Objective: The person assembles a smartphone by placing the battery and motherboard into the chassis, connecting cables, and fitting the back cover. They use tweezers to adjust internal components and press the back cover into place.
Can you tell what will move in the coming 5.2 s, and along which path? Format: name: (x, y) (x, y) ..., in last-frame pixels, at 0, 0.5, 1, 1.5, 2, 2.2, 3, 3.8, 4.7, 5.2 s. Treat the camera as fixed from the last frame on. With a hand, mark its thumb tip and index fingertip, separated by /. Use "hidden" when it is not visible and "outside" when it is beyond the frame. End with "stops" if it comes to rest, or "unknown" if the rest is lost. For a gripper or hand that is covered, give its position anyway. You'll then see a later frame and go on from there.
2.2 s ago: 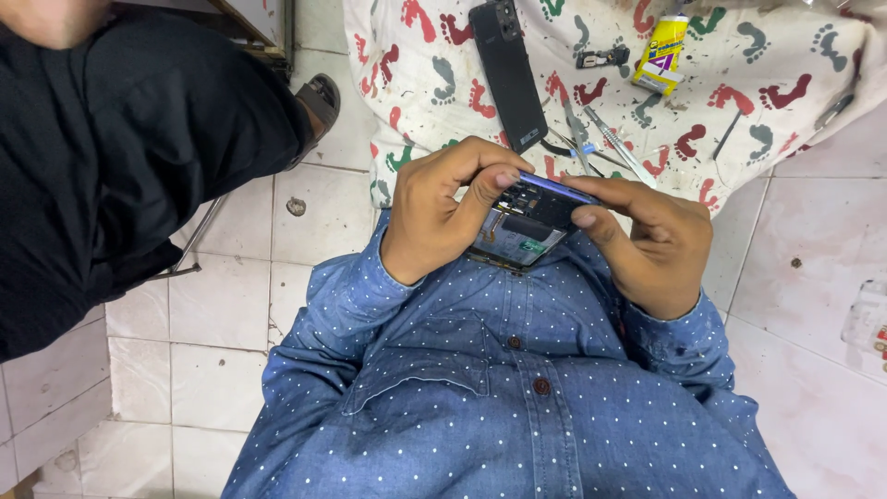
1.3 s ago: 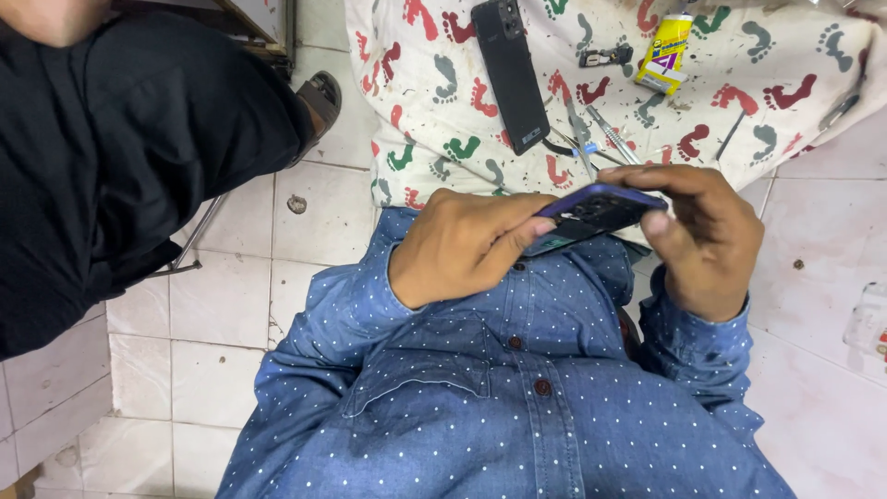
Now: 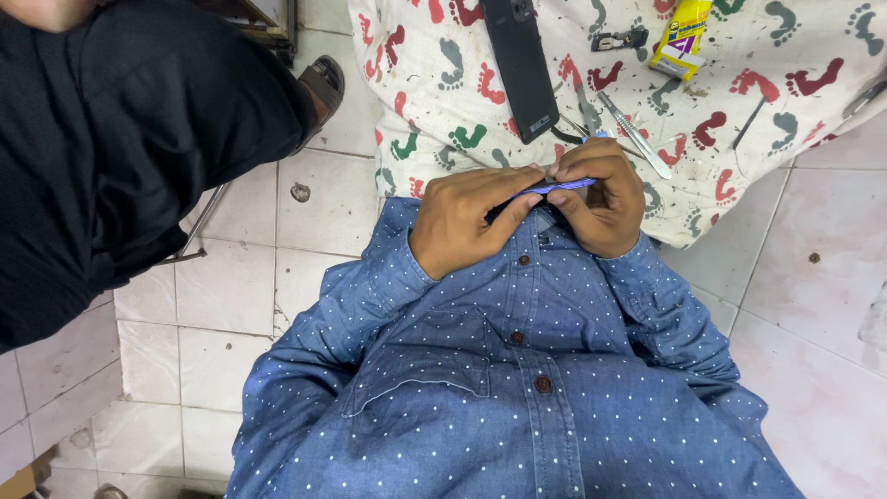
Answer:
purple smartphone: (546, 190) (548, 191) (543, 183) (537, 185) (532, 193) (525, 194) (530, 169) (543, 167) (578, 231) (551, 249)
left hand: (534, 200)/(536, 174) (536, 198)/(539, 175) (533, 193)/(538, 169) (519, 200)/(522, 175) (507, 209)/(512, 182) (493, 213)/(499, 184) (461, 175)/(470, 159) (491, 145)/(505, 124) (536, 222)/(550, 200) (518, 256)/(528, 230)
right hand: (548, 193)/(568, 174) (550, 192)/(567, 178) (555, 184)/(566, 168) (556, 185)/(566, 167) (540, 198)/(557, 184) (545, 196)/(562, 182) (563, 162)/(576, 150) (548, 172)/(561, 134) (573, 232)/(598, 205) (563, 257)/(571, 234)

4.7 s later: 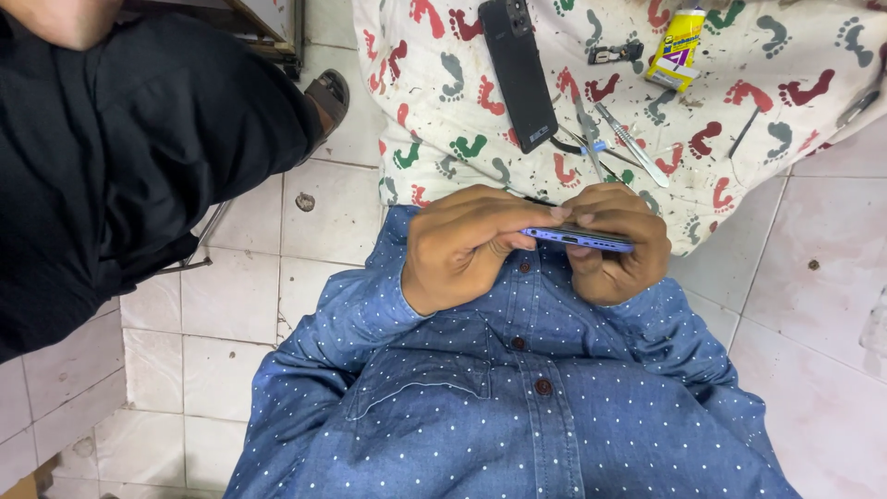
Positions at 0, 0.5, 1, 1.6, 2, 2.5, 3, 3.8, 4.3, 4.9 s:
purple smartphone: (575, 238) (549, 256) (538, 239) (582, 194) (553, 255) (545, 261) (536, 261) (531, 263) (521, 258) (518, 251)
left hand: (532, 230)/(546, 208) (516, 263)/(526, 238) (510, 250)/(523, 220) (542, 201)/(547, 195) (532, 267)/(529, 252) (527, 275)/(531, 254) (513, 277)/(520, 254) (515, 279)/(516, 260) (507, 273)/(509, 253) (495, 269)/(494, 244)
right hand: (571, 239)/(595, 213) (561, 264)/(570, 241) (577, 243)/(584, 225) (601, 203)/(611, 175) (553, 270)/(566, 250) (554, 277)/(565, 259) (555, 283)/(568, 269) (529, 281)/(540, 265) (525, 281)/(535, 252) (523, 275)/(539, 253)

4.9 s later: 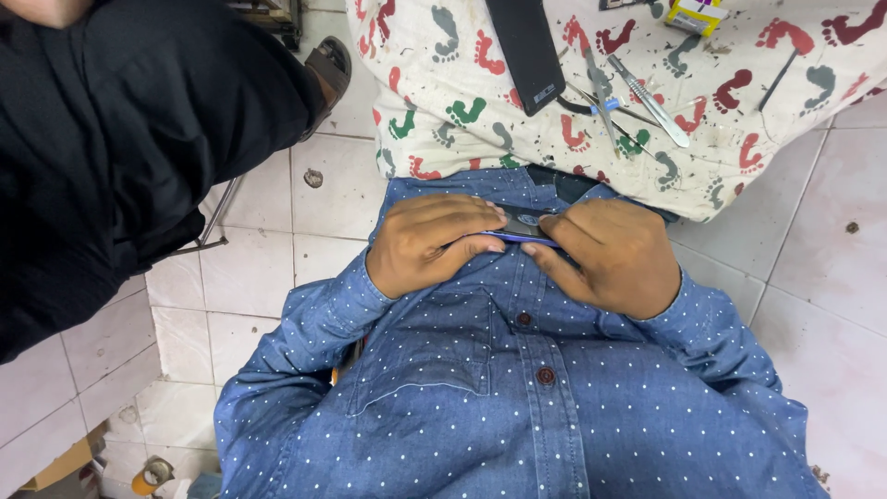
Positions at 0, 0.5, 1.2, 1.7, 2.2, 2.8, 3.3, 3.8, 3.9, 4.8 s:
purple smartphone: (523, 227) (518, 228) (524, 230) (525, 240) (524, 231) (525, 232) (536, 189) (520, 199) (521, 211) (533, 255)
left hand: (498, 248)/(496, 221) (493, 252)/(495, 214) (500, 259)/(500, 225) (504, 256)/(508, 237) (497, 255)/(500, 228) (507, 254)/(501, 236) (509, 185)/(508, 140) (493, 94)/(558, 102) (492, 113)/(557, 130) (550, 227)/(579, 208)
right hand: (529, 253)/(546, 229) (519, 252)/(551, 238) (521, 255)/(548, 240) (518, 263)/(549, 255) (534, 261)/(544, 231) (527, 261)/(545, 239) (557, 199)/(569, 190) (576, 202)/(547, 188) (573, 206)/(544, 196) (578, 258)/(570, 236)

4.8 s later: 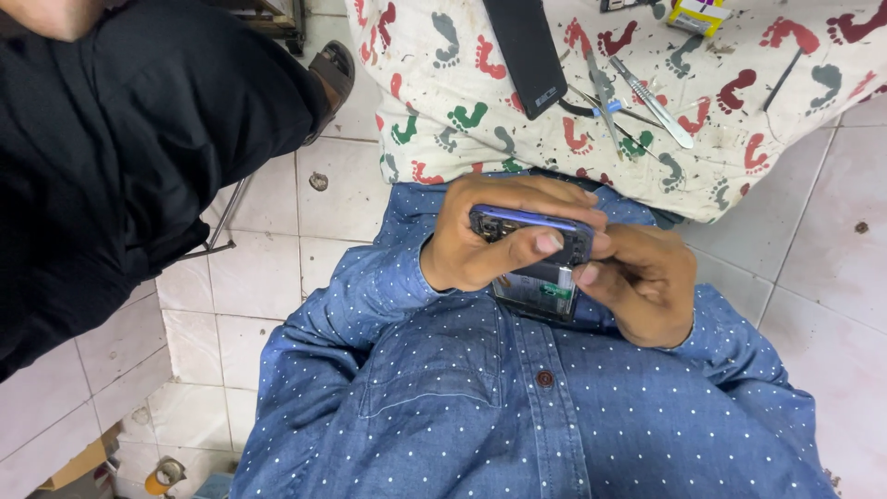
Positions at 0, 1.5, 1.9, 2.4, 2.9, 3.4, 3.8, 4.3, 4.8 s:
purple smartphone: (534, 263) (501, 190) (495, 189) (499, 216) (536, 220) (541, 219) (528, 221) (535, 218) (544, 219)
left hand: (548, 237)/(579, 218) (442, 148)/(493, 117) (430, 178)/(461, 114) (408, 284)/(412, 153) (428, 198)/(530, 200) (424, 222)/(522, 207) (418, 225)/(515, 207) (436, 189)/(532, 202) (427, 205)/(533, 205)
right hand: (580, 266)/(573, 244) (513, 239)/(534, 205) (517, 243)/(535, 203) (525, 245)/(553, 237) (578, 241)/(603, 270) (560, 230)/(598, 265) (561, 240)/(589, 266) (555, 238)/(587, 270) (551, 249)/(591, 276)

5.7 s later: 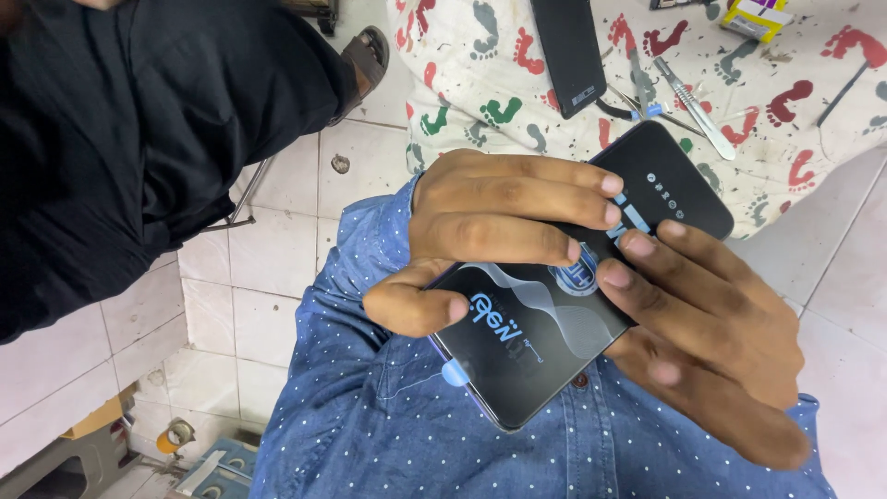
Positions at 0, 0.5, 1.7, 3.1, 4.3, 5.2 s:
purple smartphone: (575, 274) (580, 274) (584, 239) (570, 246) (515, 151) (570, 151)
left hand: (445, 293)/(559, 237) (468, 269)/(578, 242) (496, 213)/(584, 220) (478, 245)/(556, 173) (447, 146)/(475, 52) (562, 197)/(521, 37)
right hand: (596, 313)/(612, 309) (592, 312)/(619, 301) (569, 285)/(606, 263) (579, 298)/(605, 256) (556, 209)/(577, 186) (597, 213)/(626, 176)

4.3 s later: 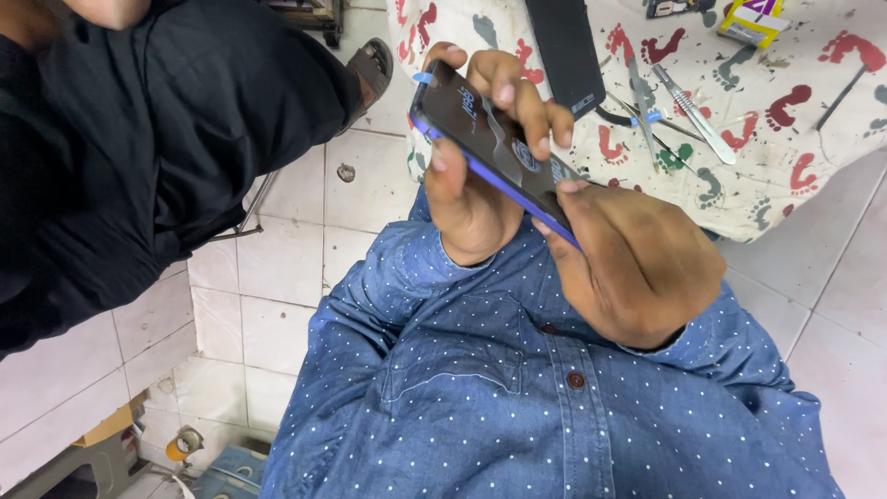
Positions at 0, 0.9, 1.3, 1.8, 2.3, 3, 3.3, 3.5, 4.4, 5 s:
purple smartphone: (507, 158) (562, 158) (568, 169) (552, 217) (563, 232) (553, 226) (545, 218) (543, 220) (525, 153) (565, 115)
left hand: (439, 154)/(467, 61) (553, 204)/(512, 47) (566, 186)/(548, 138) (467, 183)/(532, 188) (470, 197)/(541, 211) (475, 198)/(524, 200) (465, 198)/(523, 196) (457, 202)/(522, 200) (556, 184)/(540, 151) (587, 154)/(544, 110)
right hand: (550, 214)/(569, 192) (590, 218)/(618, 182) (614, 224)/(660, 178) (591, 269)/(627, 245) (576, 286)/(619, 258) (592, 291)/(633, 253) (591, 282)/(626, 248) (578, 300)/(620, 253) (649, 201)/(645, 169) (611, 194)/(638, 158)

